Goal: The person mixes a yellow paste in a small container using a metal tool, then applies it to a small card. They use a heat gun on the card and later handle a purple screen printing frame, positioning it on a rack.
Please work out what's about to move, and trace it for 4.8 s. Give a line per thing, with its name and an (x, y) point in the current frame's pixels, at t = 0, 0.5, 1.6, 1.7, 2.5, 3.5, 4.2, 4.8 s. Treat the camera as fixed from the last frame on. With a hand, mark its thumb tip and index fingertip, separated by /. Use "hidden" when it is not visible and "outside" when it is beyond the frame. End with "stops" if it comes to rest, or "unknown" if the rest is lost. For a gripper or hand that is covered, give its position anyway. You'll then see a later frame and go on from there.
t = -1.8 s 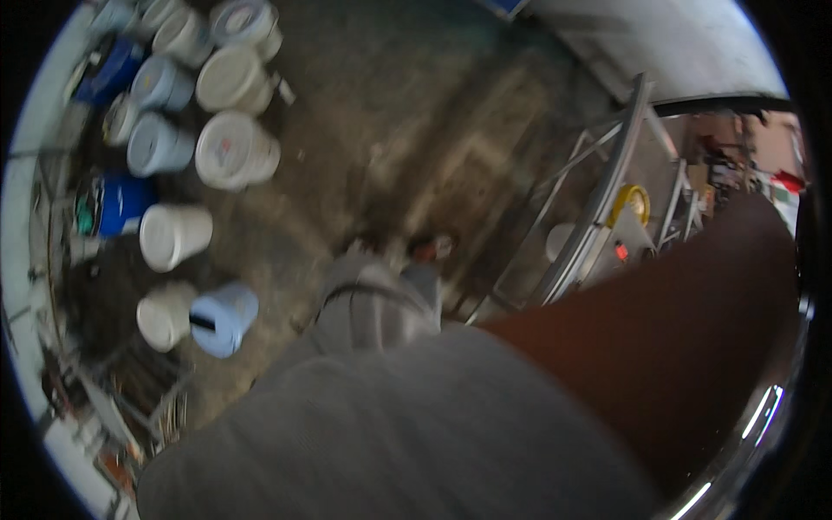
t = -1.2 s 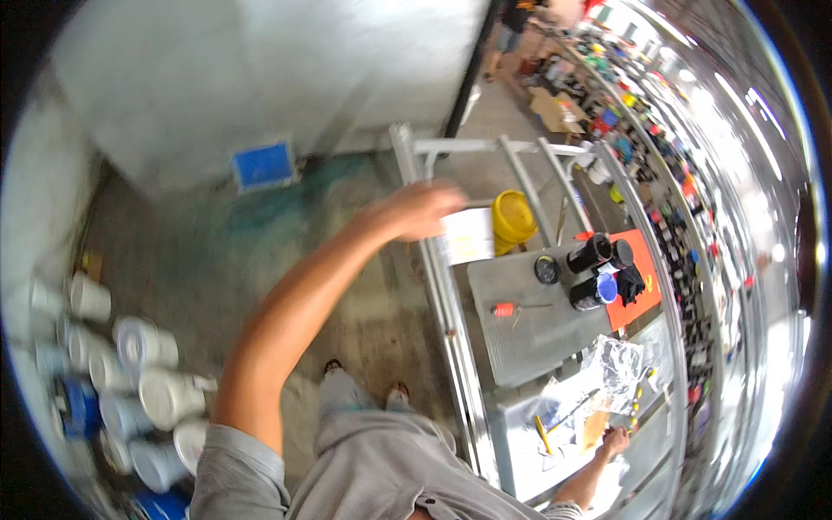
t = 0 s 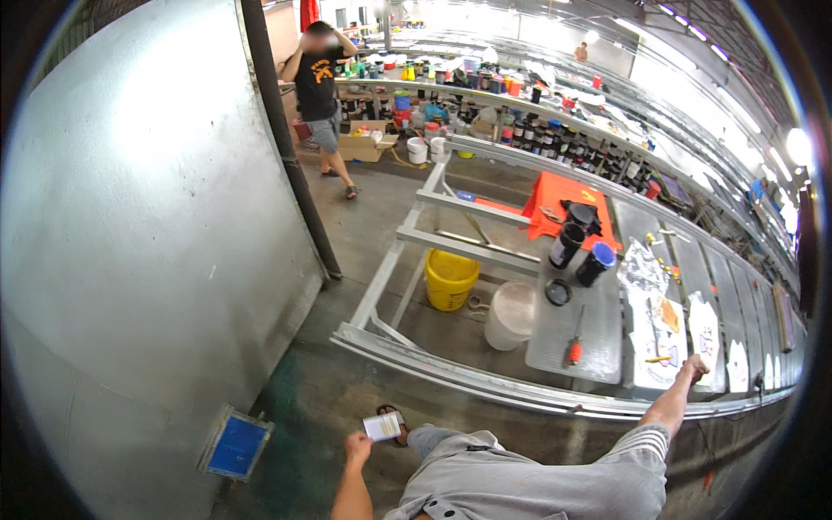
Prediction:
small white card with yellow streaks: (382, 426) hidden (298, 290) (302, 287) (380, 172) (451, 130) (470, 134) (545, 157)
left hand: (368, 441)/(367, 441) (299, 428)/(299, 432) (293, 290)/(292, 291) (297, 287)/(296, 289) (372, 172)/(375, 172) (440, 133)/(439, 133) (465, 130)/(468, 136) (486, 149)/(487, 151)
right hand: (699, 359)/(701, 367) (416, 298)/(428, 304) (655, 216)/(677, 222) (643, 204)/(671, 209) (416, 98)/(419, 103) (449, 130)/(453, 133) (466, 134)/(479, 141) (535, 146)/(539, 152)

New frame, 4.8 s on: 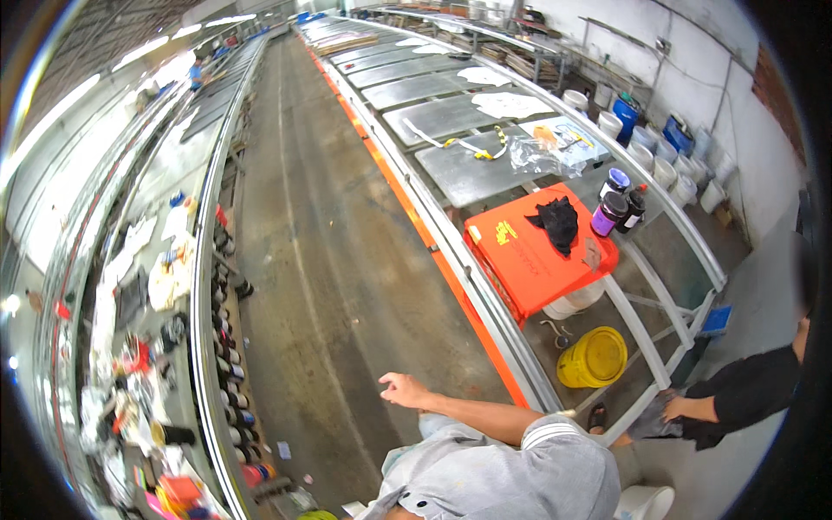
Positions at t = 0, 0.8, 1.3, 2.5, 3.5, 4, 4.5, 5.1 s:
small white card with yellow streaks: (361, 373) (289, 259) (270, 237) (274, 148) (302, 86) (295, 82) (316, 28) (326, 48)
left hand: (365, 493)/(360, 490) (292, 262)/(290, 265) (280, 235)/(280, 237) (276, 147)/(275, 151) (302, 86)/(302, 89) (295, 82)/(295, 84) (316, 29)/(320, 29) (325, 48)/(327, 50)
right hand: (383, 395)/(383, 382) (436, 293)/(435, 294) (364, 200)/(367, 205) (332, 105)/(333, 105) (329, 63)/(329, 65) (337, 56)/(344, 56) (342, 22)/(345, 25) (334, 55)/(342, 56)

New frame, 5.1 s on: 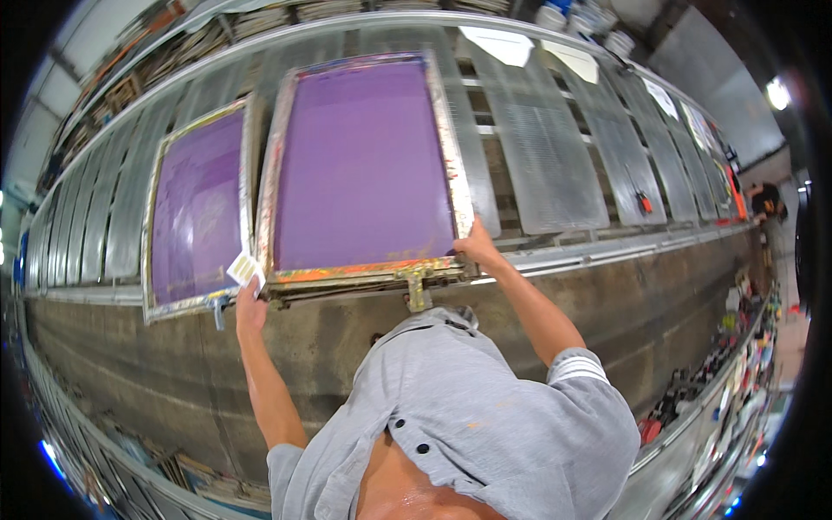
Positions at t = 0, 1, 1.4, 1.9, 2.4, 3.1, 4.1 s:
small white card with yellow streaks: (246, 270) (167, 166) (224, 244) (254, 270) (173, 170) (233, 247) (216, 387)
plain purple screen frame with orange-stained edge: (361, 169) (324, 122) (348, 162) (357, 174) (350, 117) (351, 158) (340, 175)
purple screen frame with ALL ODDS lettering: hidden (332, 188) (363, 263) (365, 279) (351, 177) (357, 264) hidden
purple screen frame with red edge: hidden (356, 233) (356, 233) (367, 290) (354, 200) (357, 278) hidden
left hand: (252, 278)/(254, 270) (176, 176)/(176, 172) (233, 251)/(229, 242) (261, 274)/(257, 265) (184, 186)/(185, 182) (241, 255)/(231, 256) (223, 388)/(221, 379)
right hand: (456, 243)/(463, 217) (490, 105)/(480, 118) (472, 194)/(471, 200) (457, 225)/(457, 230) (500, 111)/(482, 123) (494, 190)/(490, 192) (250, 261)/(272, 250)

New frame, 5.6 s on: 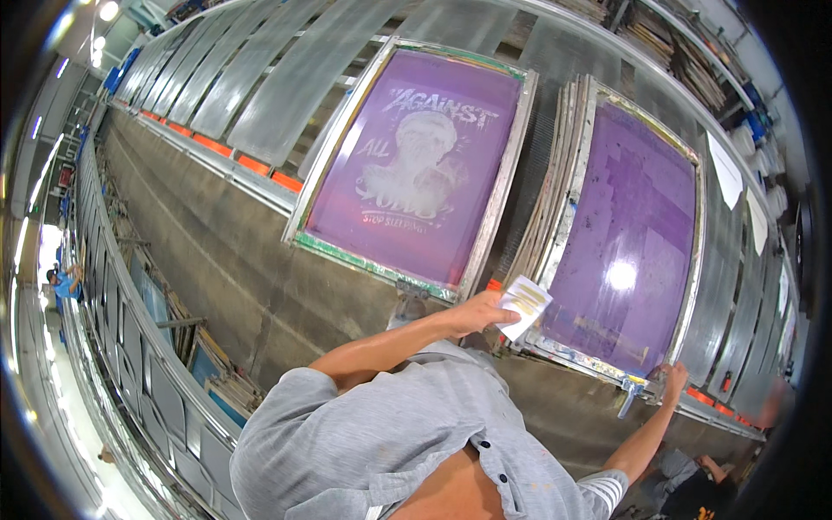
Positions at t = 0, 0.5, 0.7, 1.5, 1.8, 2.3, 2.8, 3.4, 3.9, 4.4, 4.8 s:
small white card with yellow streaks: (523, 307) (317, 163) (317, 162) (326, 166) (327, 174) (328, 185) (335, 183) (283, 124) stops
left hand: (516, 315)/(525, 306) (318, 170)/(322, 164) (320, 170)/(325, 165) (328, 176)/(333, 172) (326, 182)/(335, 177) (322, 192)/(331, 193) (329, 190)/(339, 189) (277, 128)/(282, 126) (281, 122)/(287, 120) stops
right hand: (669, 366)/(670, 369) (478, 303)/(488, 296) (412, 269)/(443, 266) (386, 248)/(421, 244) (386, 236)/(436, 236) (371, 213)/(423, 215) (344, 216)/(380, 207) (348, 224)/(379, 217) (340, 213)/(372, 210) (340, 214)/(372, 210) unknown

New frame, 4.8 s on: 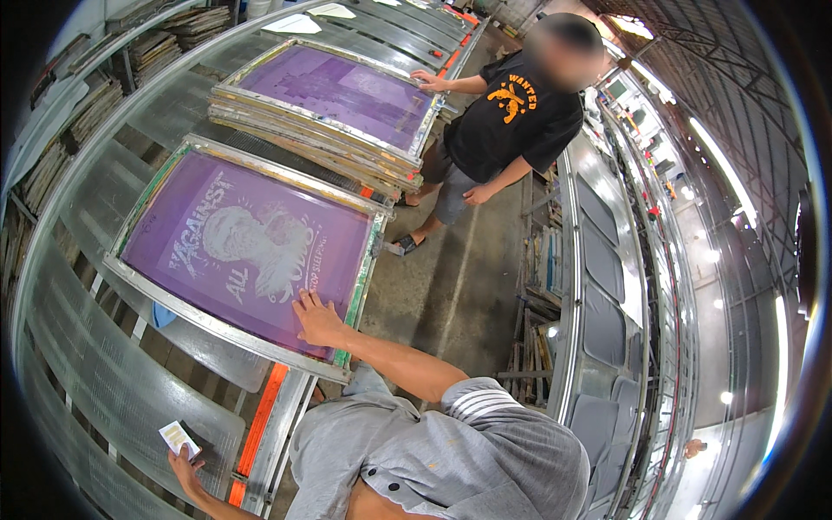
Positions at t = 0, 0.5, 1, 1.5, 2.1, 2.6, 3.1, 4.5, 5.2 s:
small white card with yellow streaks: (179, 441) (189, 411) (238, 353) (181, 359) (194, 349) (156, 451) (173, 502) (188, 509) (125, 461)
green-edged purple screen frame with statue design: (244, 247) (244, 247) (243, 263) (224, 280) (211, 263) (163, 346) (158, 409) stops
left hand: (182, 445)/(176, 441) (202, 425)/(198, 410) (248, 354)/(239, 352) (188, 363)/(182, 360) (203, 352)/(197, 346) (164, 452)/(158, 446) (178, 502)/(173, 499) (191, 513)/(196, 514) (133, 463)/(131, 456)

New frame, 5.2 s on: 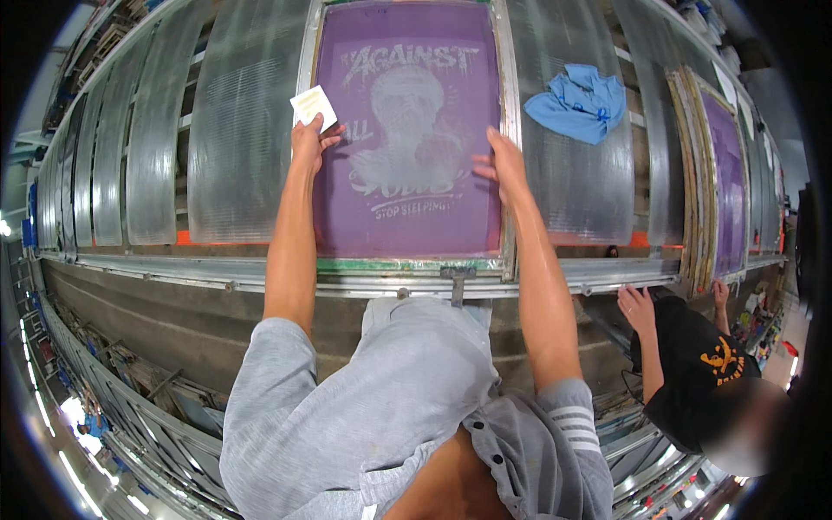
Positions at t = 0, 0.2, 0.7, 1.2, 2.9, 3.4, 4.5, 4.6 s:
small white card with yellow streaks: (313, 108) (329, 160) (356, 232) (305, 194) (356, 130) (408, 85) (445, 114) (445, 133)
green-edged purple screen frame with statue design: (408, 130) (402, 134) (402, 134) (402, 134) (574, 82) (620, 103) (682, 161) (685, 180)
left hand: (320, 118)/(324, 113) (334, 170)/(331, 163) (349, 239)/(346, 217) (308, 203)/(298, 196) (365, 143)/(373, 133) (417, 103)/(422, 94) (444, 138)/(462, 122) (438, 156)/(458, 140)
right hand: (492, 141)/(493, 141) (475, 173)/(486, 165) (435, 250)/(443, 226) (412, 267)/(428, 236) (648, 267)/(626, 256) (637, 290)/(624, 274) (496, 313)/(507, 308) (467, 318)/(473, 314)

